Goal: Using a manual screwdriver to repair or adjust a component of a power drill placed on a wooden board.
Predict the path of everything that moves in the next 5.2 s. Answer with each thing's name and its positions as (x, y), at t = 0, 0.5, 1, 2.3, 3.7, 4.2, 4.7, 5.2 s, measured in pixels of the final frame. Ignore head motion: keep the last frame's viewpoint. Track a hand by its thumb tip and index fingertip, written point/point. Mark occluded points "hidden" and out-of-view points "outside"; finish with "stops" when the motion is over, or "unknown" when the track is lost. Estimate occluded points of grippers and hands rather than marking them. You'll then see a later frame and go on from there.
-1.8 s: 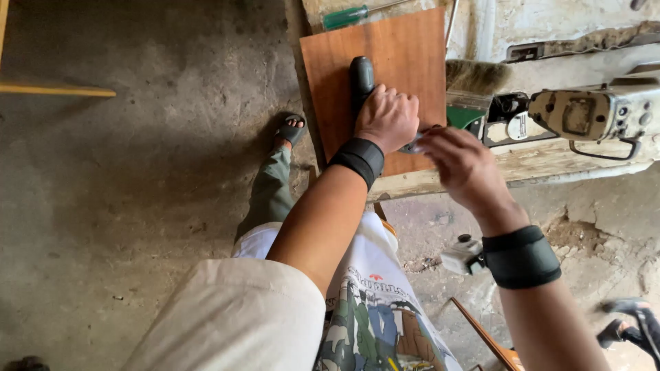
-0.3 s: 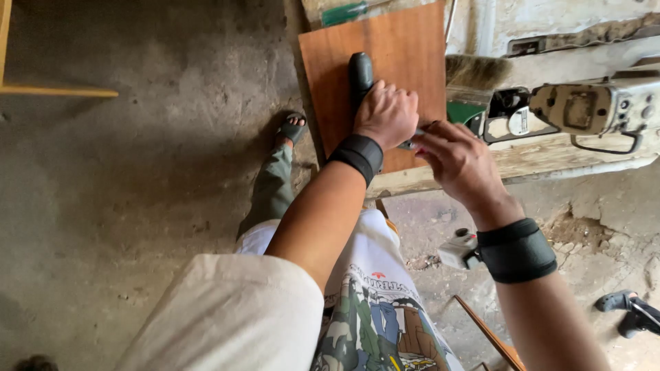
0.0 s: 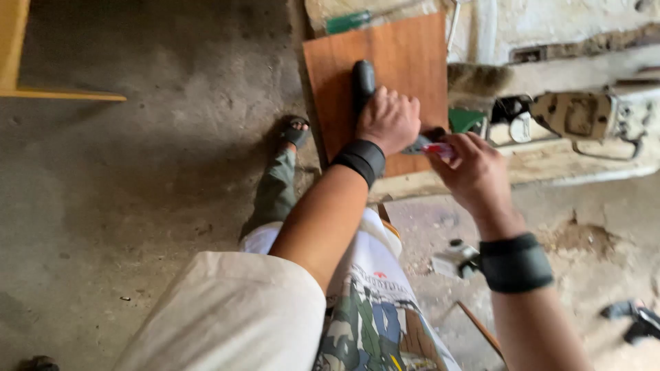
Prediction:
small screwdriver with red and clear handle: (437, 148) (432, 149) (423, 149) (430, 146) (416, 157) (413, 162) stops
right hand: (428, 151)/(437, 136) (422, 151)/(437, 147) (417, 150)/(420, 139) (421, 136)/(442, 155) (410, 156)/(417, 151) stops

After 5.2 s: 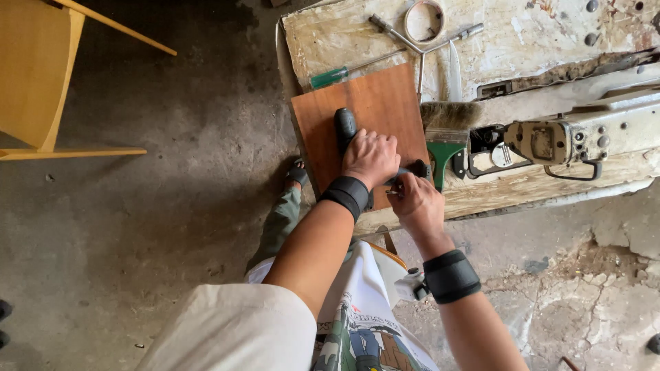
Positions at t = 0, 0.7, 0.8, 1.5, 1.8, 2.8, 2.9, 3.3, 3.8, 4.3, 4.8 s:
small screwdriver with red and clear handle: (396, 191) (443, 39) (439, 27) (475, 179) (461, 204) (444, 186) (445, 184) (445, 207) (445, 186) (446, 184) (433, 180)
right hand: (392, 191)/(400, 182) (436, 44)/(446, 43) (431, 31)/(441, 31) (469, 185)/(474, 171) (455, 204)/(463, 197) (433, 183)/(442, 182) (435, 179)/(443, 185) (438, 198)/(442, 206) (435, 182)/(440, 186) (437, 178)/(440, 191) (430, 182)/(436, 180)

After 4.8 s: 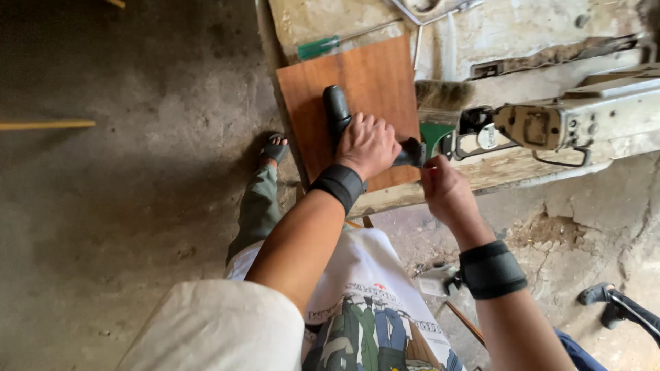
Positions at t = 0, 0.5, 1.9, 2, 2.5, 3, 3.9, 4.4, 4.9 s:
small screwdriver with red and clear handle: (429, 169) (430, 175) (435, 174) (433, 174) (433, 183) (425, 172) (439, 170) (437, 178) (430, 178)

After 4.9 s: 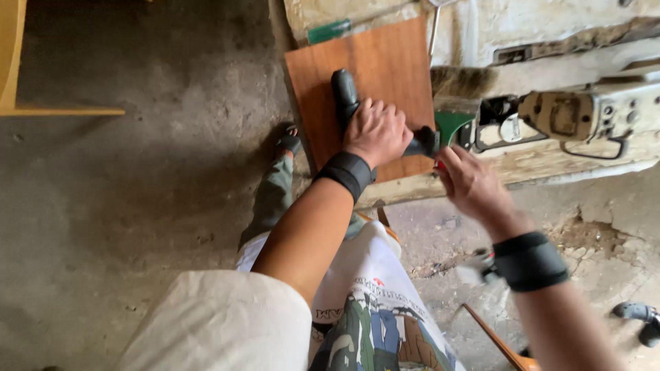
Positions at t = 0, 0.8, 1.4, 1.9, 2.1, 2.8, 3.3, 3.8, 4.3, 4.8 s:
small screwdriver with red and clear handle: (440, 166) (455, 164) (451, 164) (444, 166) (443, 164) (449, 162) (447, 164) (437, 163) (450, 170) (446, 165)
right hand: (440, 165)/(441, 150) (449, 167)/(460, 162) (440, 156)/(453, 174) (440, 168)/(452, 167) (445, 167)/(446, 156) (440, 164)/(453, 169) (436, 155)/(453, 177) (444, 168)/(439, 157) (445, 176)/(453, 167) (440, 167)/(450, 173)

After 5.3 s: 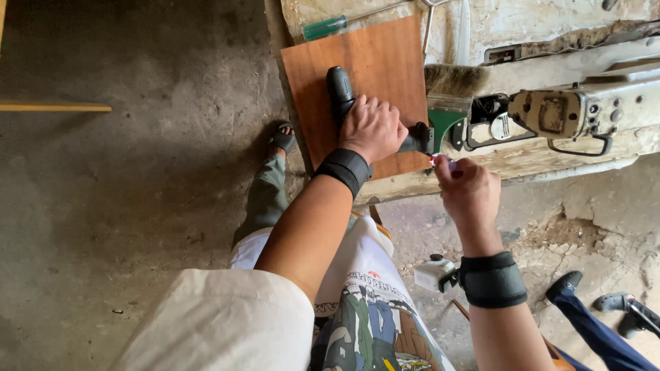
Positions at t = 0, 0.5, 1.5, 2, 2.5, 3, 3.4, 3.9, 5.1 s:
right hand: (440, 157)/(449, 175) (441, 157)/(450, 172) (446, 166)/(454, 164) (439, 156)/(451, 175) (440, 162)/(442, 156) (447, 170)/(455, 160) (440, 161)/(451, 164) (438, 159)/(449, 166) (445, 163)/(457, 157)

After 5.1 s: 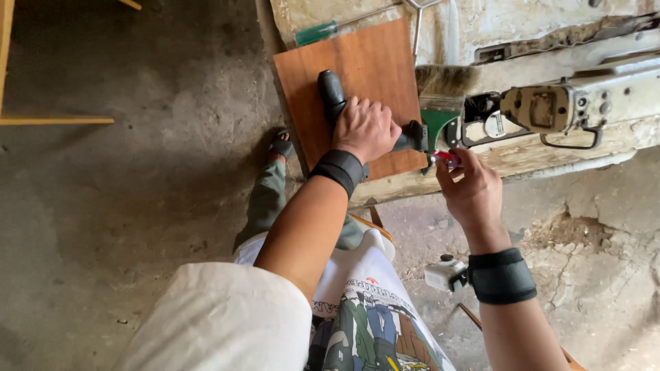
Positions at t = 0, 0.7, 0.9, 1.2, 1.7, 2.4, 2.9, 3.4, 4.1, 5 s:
right hand: (440, 160)/(452, 154) (431, 157)/(447, 171) (433, 150)/(448, 172) (430, 158)/(438, 154) (443, 162)/(449, 151) (432, 152)/(447, 170) (434, 159)/(435, 147) (438, 162)/(446, 158) (430, 150)/(447, 168) (439, 166)/(446, 162)

